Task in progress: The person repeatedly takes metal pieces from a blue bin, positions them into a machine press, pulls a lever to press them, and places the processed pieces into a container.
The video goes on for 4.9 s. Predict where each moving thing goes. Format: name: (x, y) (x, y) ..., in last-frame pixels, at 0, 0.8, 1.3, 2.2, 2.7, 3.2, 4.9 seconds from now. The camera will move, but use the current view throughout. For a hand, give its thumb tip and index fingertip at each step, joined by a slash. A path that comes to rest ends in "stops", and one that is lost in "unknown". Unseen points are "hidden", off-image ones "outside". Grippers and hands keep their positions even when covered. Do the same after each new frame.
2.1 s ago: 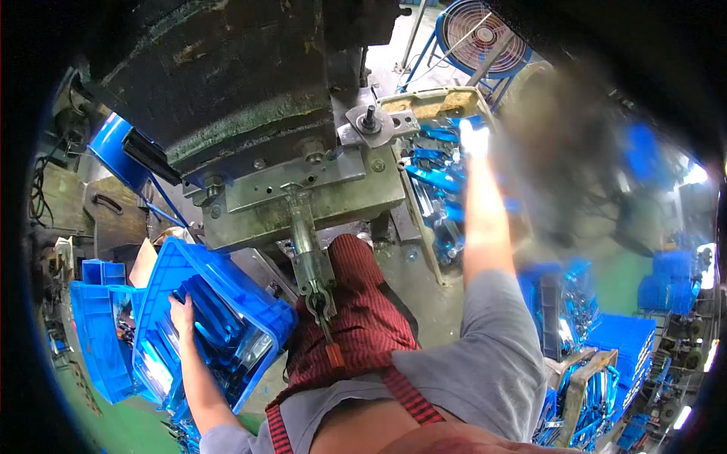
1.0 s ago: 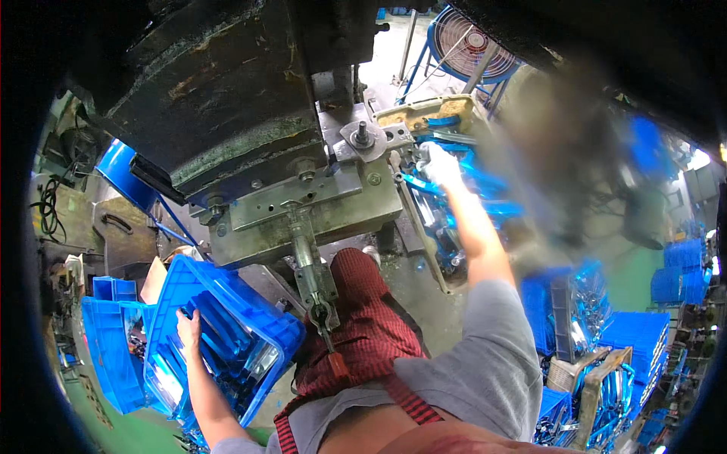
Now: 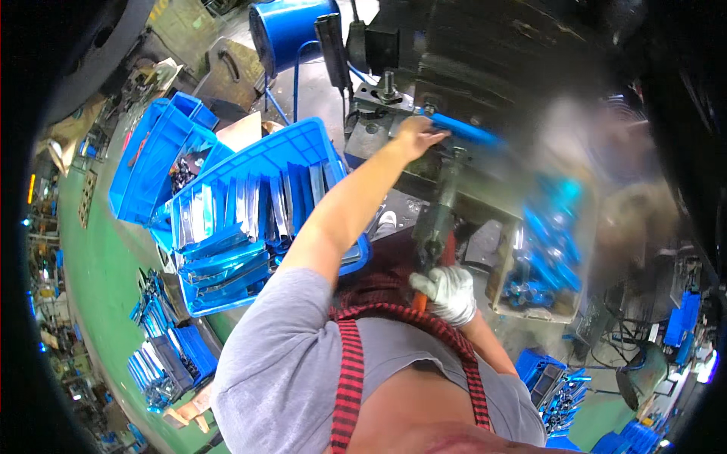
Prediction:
orange-handled press lever: (420, 301) (464, 202) (416, 293) (454, 191) (418, 297) stops
blue-coated metal piece: (460, 127) (497, 157) (516, 174) hidden hidden hidden hidden
blue-coated metal piece: hidden hidden (344, 131) (429, 129) (461, 131) hidden hidden
blue-coated metal piece: hidden hidden hidden hidden (287, 200) (387, 124) hidden
left hand: (426, 119)/(428, 118) (245, 240)/(244, 211) (322, 98)/(316, 97) (299, 231)/(296, 217) (295, 180)/(291, 159) (343, 110)/(344, 108) (349, 99)/(349, 102)
right hand: (420, 291)/(418, 280) (475, 190)/(463, 194) (526, 209)/(526, 208) (435, 195)/(452, 190) (501, 158)/(508, 153) (541, 215)/(536, 211) (540, 222)/(533, 220)

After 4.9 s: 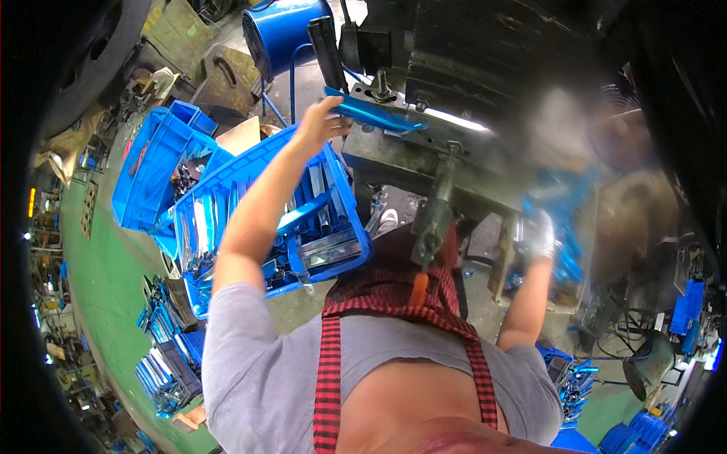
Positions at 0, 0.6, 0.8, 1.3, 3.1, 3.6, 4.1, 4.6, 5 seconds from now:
orange-handled press lever: (418, 291) (440, 190) (436, 188) (423, 283) (423, 283) (423, 283) (437, 186) (422, 292) (422, 292)
blue-coated metal piece: (373, 113) (458, 123) (458, 123) (458, 123) hidden hidden hidden hidden hidden
blue-coated metal piece: (302, 212) (302, 212) (310, 214) (300, 191) (454, 122) hidden hidden hidden hidden
blue-coated metal piece: (295, 257) (295, 257) (295, 257) (295, 257) (286, 222) (451, 123) (450, 122) (450, 122) (520, 167)
blue-coated metal piece: hidden hidden hidden hidden (331, 249) (331, 249) (331, 249) (326, 249) (277, 190)
left hand: (338, 100)/(339, 103) (353, 152)/(346, 155) (287, 229)/(270, 223) (282, 178)/(277, 173) (271, 184)/(268, 180) (410, 115)/(417, 116) (330, 240)/(332, 237) (328, 239)/(328, 235) (256, 162)/(271, 129)
right hand: (537, 212)/(530, 211) (430, 200)/(446, 183) (426, 199)/(446, 180) (490, 151)/(501, 149) (489, 154)/(502, 155) (469, 249)/(469, 233) (426, 196)/(443, 181) (489, 148)/(499, 150) (523, 205)/(524, 201)

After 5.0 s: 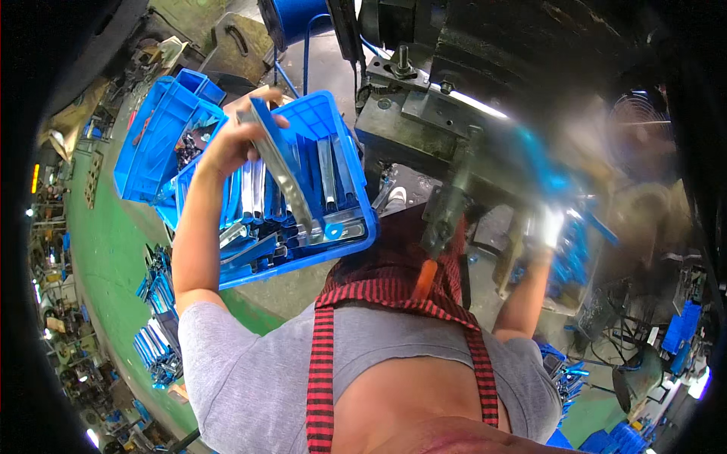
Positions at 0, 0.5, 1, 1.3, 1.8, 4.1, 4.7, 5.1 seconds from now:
orange-handled press lever: (424, 281) (424, 281) (460, 177) (463, 175) (423, 280) (423, 280) (452, 239) (455, 175)
blue-coated metal piece: (282, 170) (437, 101) (476, 106) (482, 116) (489, 127) hidden hidden hidden
blue-coated metal piece: hidden (336, 231) (336, 231) (333, 233) (303, 206) hidden hidden hidden
blue-coated metal piece: hidden hidden hidden hidden hidden (320, 147) (476, 106) (476, 106)
left hand: (262, 134)/(280, 99) (410, 83)/(402, 88) (360, 162)/(356, 163) (348, 232)/(347, 225) (303, 171)/(308, 161) (293, 109)/(296, 104) (430, 91)/(432, 96) (351, 217)/(353, 213)
right hand: (538, 201)/(539, 197) (457, 246)/(458, 225) (442, 185)/(464, 167) (446, 183)/(466, 171) (519, 161)/(526, 158) (549, 217)/(545, 214) (437, 218)/(446, 207) (444, 182)/(467, 164)

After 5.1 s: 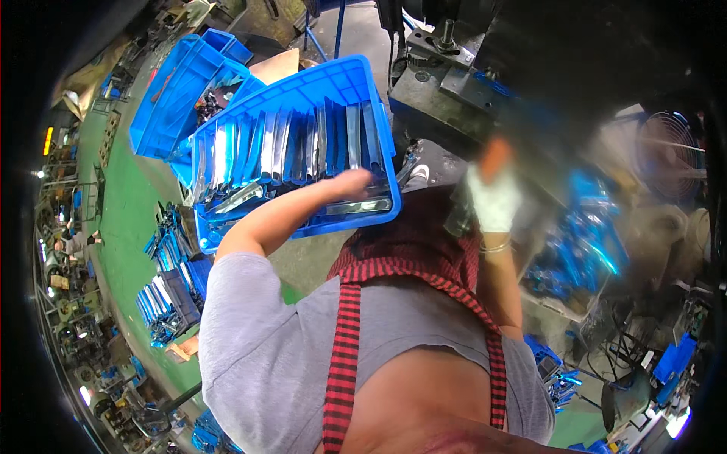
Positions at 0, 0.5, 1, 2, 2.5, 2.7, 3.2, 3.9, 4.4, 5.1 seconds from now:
orange-handled press lever: (494, 160) (451, 269) (451, 269) (451, 269) (451, 269) (451, 269) (502, 161) (440, 268) (440, 268) (498, 162)
blue-coated metal piece: (358, 207) (324, 170) (487, 82) (510, 90) hidden hidden hidden hidden hidden hidden
blue-coated metal piece: hidden hidden hidden (314, 138) (342, 71) (448, 65) (526, 97) (526, 97) hidden hidden
blue-coated metal piece: hidden hidden hidden hidden hidden hidden hidden (354, 135) (480, 82) (498, 89)
left hand: (375, 188)/(378, 184) (356, 148)/(348, 139) (457, 66)/(456, 70) (320, 106)/(320, 104) (322, 38)/(335, 40) (394, 51)/(404, 56) (433, 56)/(435, 64) (335, 119)/(340, 113) (437, 54)/(439, 61) (352, 110)/(361, 107)
right hand: (478, 166)/(504, 151) (546, 140)/(559, 143) (539, 222)/(543, 217) (544, 157)/(535, 158) (580, 217)/(575, 213) (541, 217)/(551, 204) (481, 165)/(499, 157) (547, 135)/(557, 137) (525, 223)/(534, 212) (482, 161)/(501, 156)

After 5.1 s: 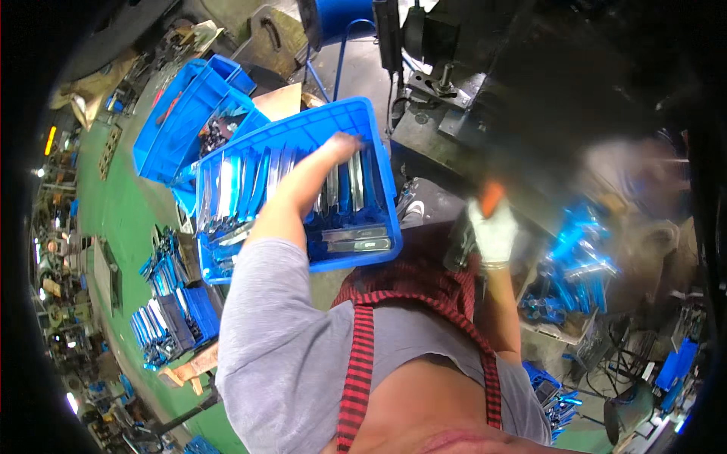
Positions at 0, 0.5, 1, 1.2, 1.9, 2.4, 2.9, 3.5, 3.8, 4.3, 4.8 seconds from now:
orange-handled press lever: (491, 199) (442, 303) (442, 303) (458, 287) (469, 282) (469, 282) (440, 304) (492, 198) (489, 202) (439, 298) (441, 301)
blue-coated metal piece: hidden (336, 172) (480, 127) (502, 132) (502, 132) hidden hidden hidden hidden hidden hidden
blue-coated metal piece: hidden hidden hidden hidden hidden (364, 125) (461, 117) (514, 138) (529, 161) (546, 189) hidden
blue-coated metal piece: hidden hidden hidden hidden hidden hidden hidden hidden (337, 184) (339, 141) (471, 135)
left hand: (349, 150)/(358, 146) (320, 148)/(328, 140) (444, 104)/(448, 108) (468, 108)/(473, 116) (331, 151)/(332, 151) (358, 78)/(349, 87) (412, 89)/(413, 96) (373, 143)/(372, 142) (336, 153)/(338, 151) (308, 108)/(310, 110) (434, 101)/(437, 108)
right hand: (475, 200)/(493, 193) (542, 176)/(550, 176) (479, 265)/(486, 248) (454, 254)/(461, 245) (531, 195)/(526, 183) (560, 248)/(557, 248) (470, 263)/(476, 244) (477, 198)/(496, 192) (484, 200)/(490, 197) (556, 216)/(558, 214) (461, 272)/(464, 252)

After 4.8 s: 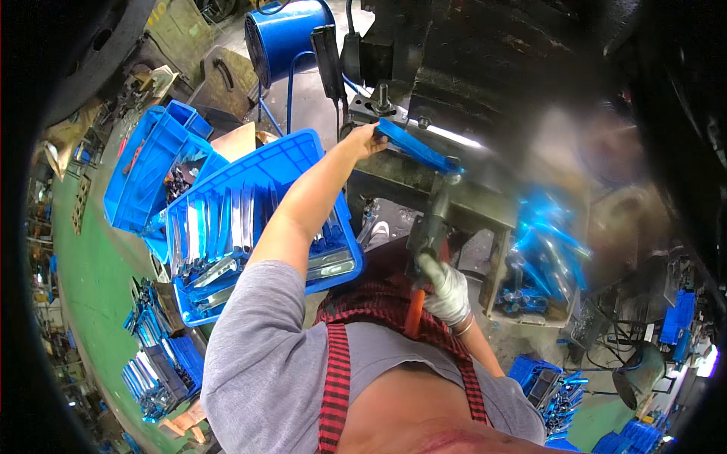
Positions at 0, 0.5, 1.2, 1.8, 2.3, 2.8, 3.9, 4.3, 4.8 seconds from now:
orange-handled press lever: (415, 312) (413, 310) (449, 204) (419, 307) (419, 307) (418, 307) (384, 297) (384, 297) (409, 305)
blue-coated metal piece: (418, 148) (431, 135) (449, 146) (467, 158) hidden hidden hidden hidden hidden
blue-coated metal piece: hidden hidden hidden (283, 204) (277, 132) (449, 138) (471, 163) hidden hidden
blue-coated metal piece: hidden hidden hidden hidden hidden hidden (276, 222) (285, 136) (448, 141)
left hand: (378, 121)/(382, 127) (384, 122)/(393, 127) (306, 186)/(309, 180) (263, 186)/(271, 181) (240, 119)/(249, 112) (402, 121)/(417, 125) (276, 190)/(279, 182) (242, 107)/(252, 103) (413, 131)/(420, 134)
right hand: (426, 279)/(424, 259) (412, 287)/(414, 278) (434, 205)/(451, 197) (491, 190)/(491, 190) (544, 232)/(538, 229) (413, 283)/(414, 272) (504, 192)/(505, 191) (534, 278)/(527, 275) (410, 285)/(416, 280)

